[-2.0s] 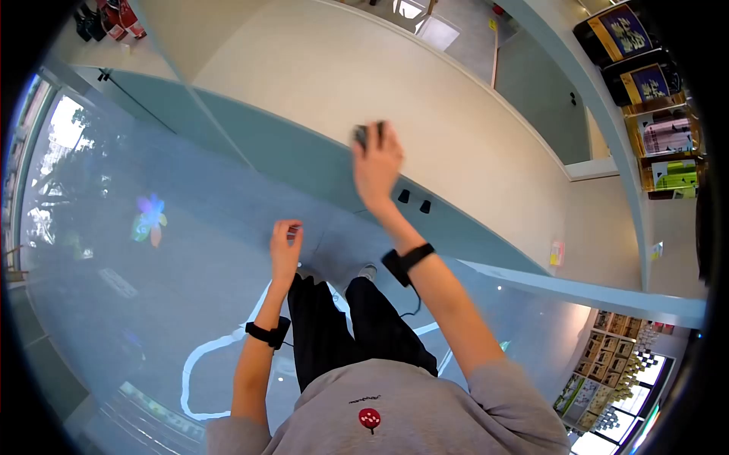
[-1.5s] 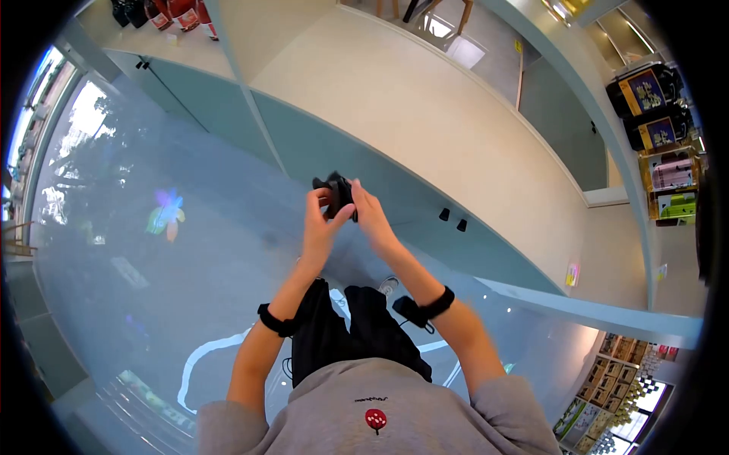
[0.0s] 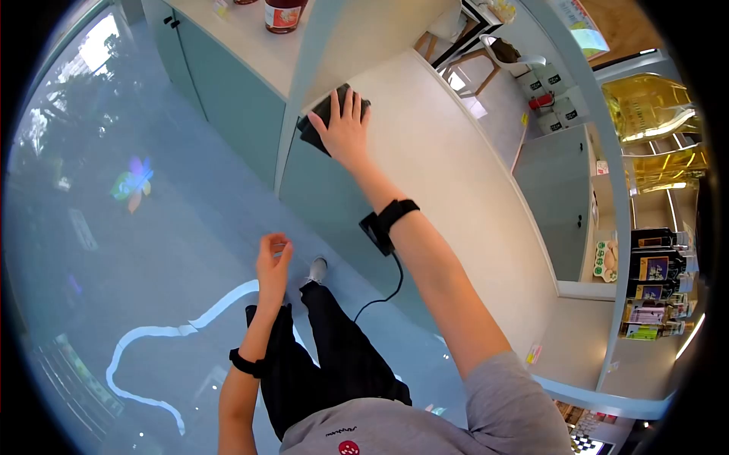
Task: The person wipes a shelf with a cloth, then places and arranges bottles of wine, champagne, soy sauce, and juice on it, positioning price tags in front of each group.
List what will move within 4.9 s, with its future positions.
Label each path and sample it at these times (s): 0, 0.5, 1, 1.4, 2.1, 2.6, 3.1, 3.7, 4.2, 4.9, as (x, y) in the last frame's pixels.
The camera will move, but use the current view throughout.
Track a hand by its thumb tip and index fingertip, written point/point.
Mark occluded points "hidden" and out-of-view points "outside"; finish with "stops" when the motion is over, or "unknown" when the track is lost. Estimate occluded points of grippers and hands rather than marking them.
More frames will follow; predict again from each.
dark gray cloth: (328, 118) (454, 164) (398, 101) (403, 78) (504, 195) (449, 155) (517, 266) (474, 186) (537, 278) (530, 320)
left hand: (289, 245)/(283, 237) (328, 194)/(325, 186) (371, 118)/(372, 99) (369, 117)/(368, 99) (372, 118)/(369, 104) (377, 120)/(376, 107) (384, 123)/(382, 110) (459, 206)/(457, 190) (465, 228)/(464, 213) (460, 230)/(461, 214)
right hand: (311, 116)/(338, 91) (447, 161)/(468, 154) (380, 106)/(397, 90) (392, 76)/(406, 65) (500, 187)/(512, 190) (435, 158)/(451, 142) (504, 262)/(518, 255) (455, 184)/(467, 165) (530, 270)/(539, 266) (514, 316)/(526, 306)

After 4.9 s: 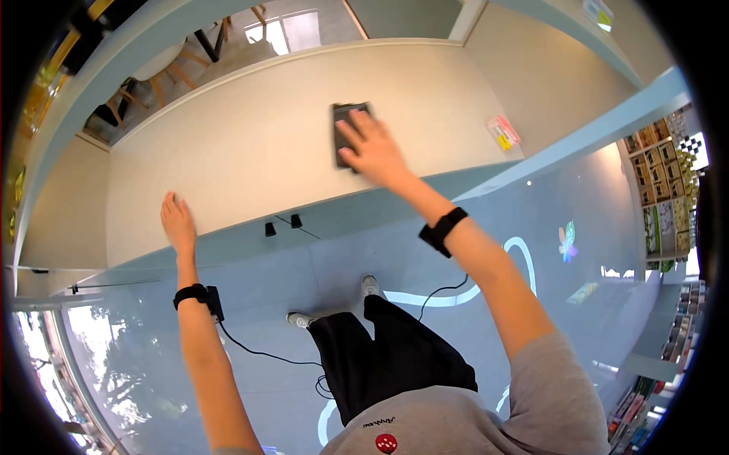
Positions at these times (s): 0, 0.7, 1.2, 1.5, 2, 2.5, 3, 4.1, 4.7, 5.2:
dark gray cloth: (351, 134) (441, 140) (426, 131) (435, 135) (477, 136) (283, 91) (441, 56) (527, 196) (444, 121) (465, 132)
pink and yellow price tag: (502, 132) (502, 132) (503, 130) (516, 169) (516, 218) (502, 209) (506, 221) (543, 271) (543, 255) (543, 238)
left hand: (180, 200)/(171, 193) (437, 162)/(437, 135) (444, 157)/(438, 129) (461, 162)/(443, 126) (465, 135)/(461, 127) (305, 93)/(287, 79) (454, 72)/(445, 56) (526, 177)/(528, 180) (445, 108)/(436, 88) (455, 125)/(453, 113)
right hand: (344, 152)/(344, 123) (461, 126)/(476, 108) (510, 137)/(516, 126) (517, 171)/(525, 168) (519, 218)/(524, 216) (509, 207)/(510, 206) (513, 218)/(514, 218) (545, 272)/(548, 270) (546, 255)/(548, 254) (547, 238)/(547, 236)

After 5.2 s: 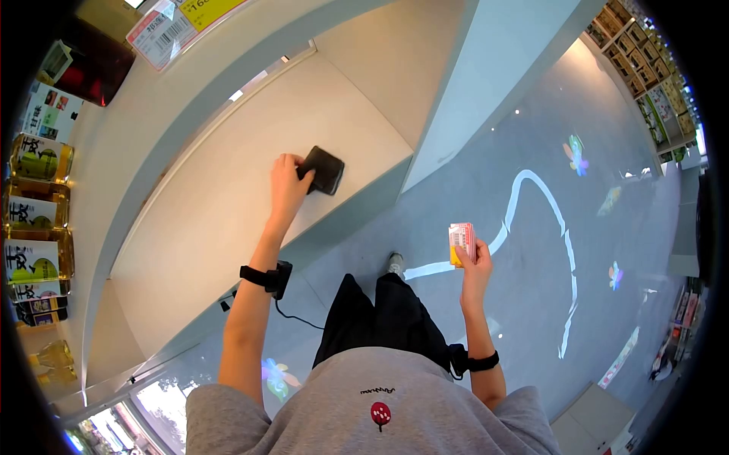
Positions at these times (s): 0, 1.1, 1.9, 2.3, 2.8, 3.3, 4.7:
dark gray cloth: (322, 171) (294, 267) (300, 250) (314, 220) (313, 200) (320, 204) outside
pink and yellow price tag: (461, 243) (354, 168) (363, 156) stops
left hand: (308, 171)/(300, 160) (292, 263)/(282, 257) (297, 254)/(292, 230) (304, 226)/(296, 213) (307, 209)/(289, 196) (312, 210)/(300, 201) (194, 365)/(139, 343)
right hand: (460, 247)/(466, 240) (358, 178)/(346, 159) (306, 250)/(303, 209) (313, 212)/(317, 184) (325, 195)/(325, 176) (330, 194)/(329, 184) (132, 375)/(108, 336)

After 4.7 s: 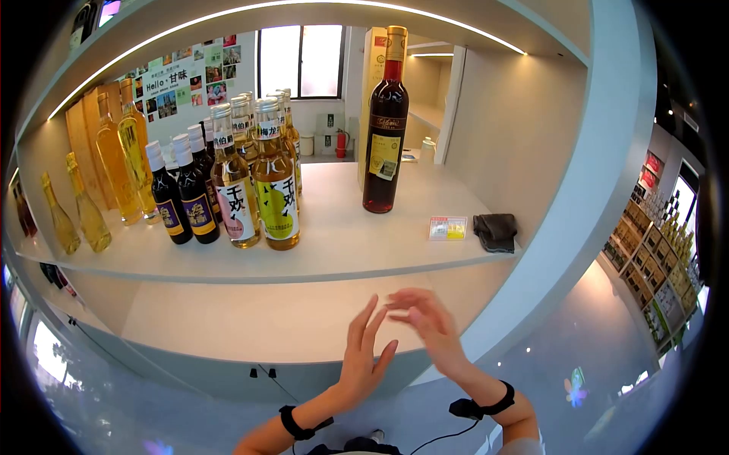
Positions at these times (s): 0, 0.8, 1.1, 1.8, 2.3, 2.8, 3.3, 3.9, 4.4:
left hand: (396, 342)/(387, 312) (363, 181)/(364, 181) (371, 180)/(370, 181) (375, 182)/(372, 183) (381, 187)/(360, 185) (230, 381)/(221, 372) unknown
right hand: (409, 312)/(400, 293) (381, 192)/(406, 183) (380, 195)/(397, 181) (385, 197)/(400, 180) (389, 195)/(409, 182) (330, 296)/(328, 278) (221, 352)/(216, 350) (188, 388)/(178, 372) (155, 378)/(154, 375)

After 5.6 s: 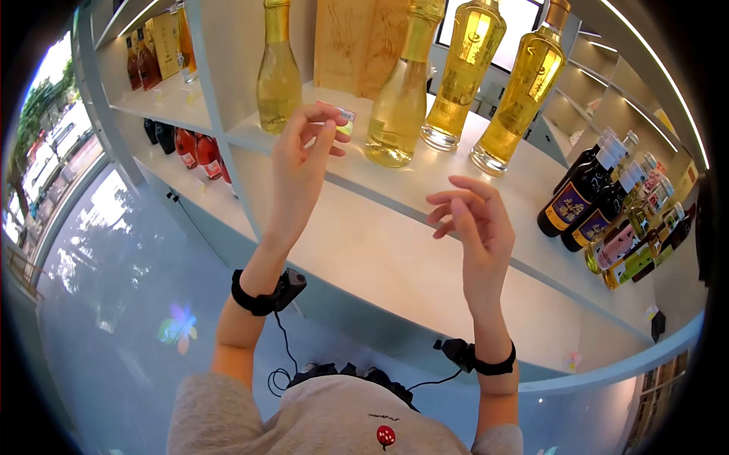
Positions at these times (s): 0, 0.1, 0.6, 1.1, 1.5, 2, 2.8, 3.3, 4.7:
small champagne bottle with gold foil: (401, 100) (401, 100) (401, 100) (401, 100) (405, 97) (403, 99) (409, 102) (456, 115) (328, 229)
left hand: (331, 123)/(338, 114) (327, 117)/(333, 110) (346, 94)/(350, 86) (395, 87)/(383, 60) (416, 72)/(402, 56) (420, 63)/(406, 52) (428, 64)/(414, 52) (493, 77)/(468, 52) (332, 226)/(327, 210)
right hand: (458, 203)/(453, 180) (449, 182)/(445, 162) (453, 170)/(450, 156) (440, 176)/(436, 168) (443, 180)/(440, 178) (444, 182)/(441, 184) (447, 271)/(449, 255) (423, 283)/(427, 261) (329, 261)/(337, 244)

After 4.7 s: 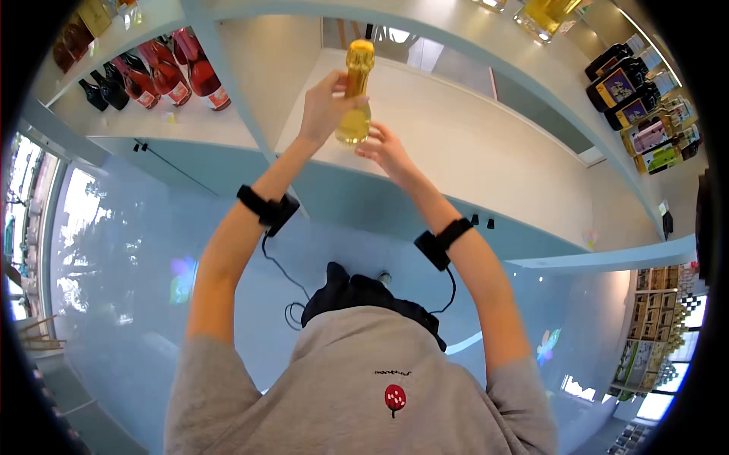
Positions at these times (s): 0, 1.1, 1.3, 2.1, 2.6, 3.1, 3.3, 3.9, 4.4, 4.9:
small champagne bottle with gold foil: (355, 105) (345, 93) (369, 99) (483, 143) (484, 142) (484, 142) (484, 141) (480, 138) (482, 136) (516, 133)
left hand: (367, 98)/(354, 82) (353, 87)/(341, 76) (380, 92)/(369, 80) (497, 144)/(489, 130) (496, 142)/(490, 127) (497, 142)/(491, 125) (497, 140)/(489, 125) (493, 135)/(486, 120) (492, 135)/(484, 120) (465, 97)/(462, 86)
right hand: (362, 142)/(362, 123) (342, 130)/(350, 112) (358, 133)/(369, 116) (455, 163)/(471, 152) (457, 160)/(471, 150) (458, 159)/(471, 150) (458, 159)/(470, 149) (454, 156)/(465, 144) (458, 156)/(469, 143) (444, 161)/(455, 140)

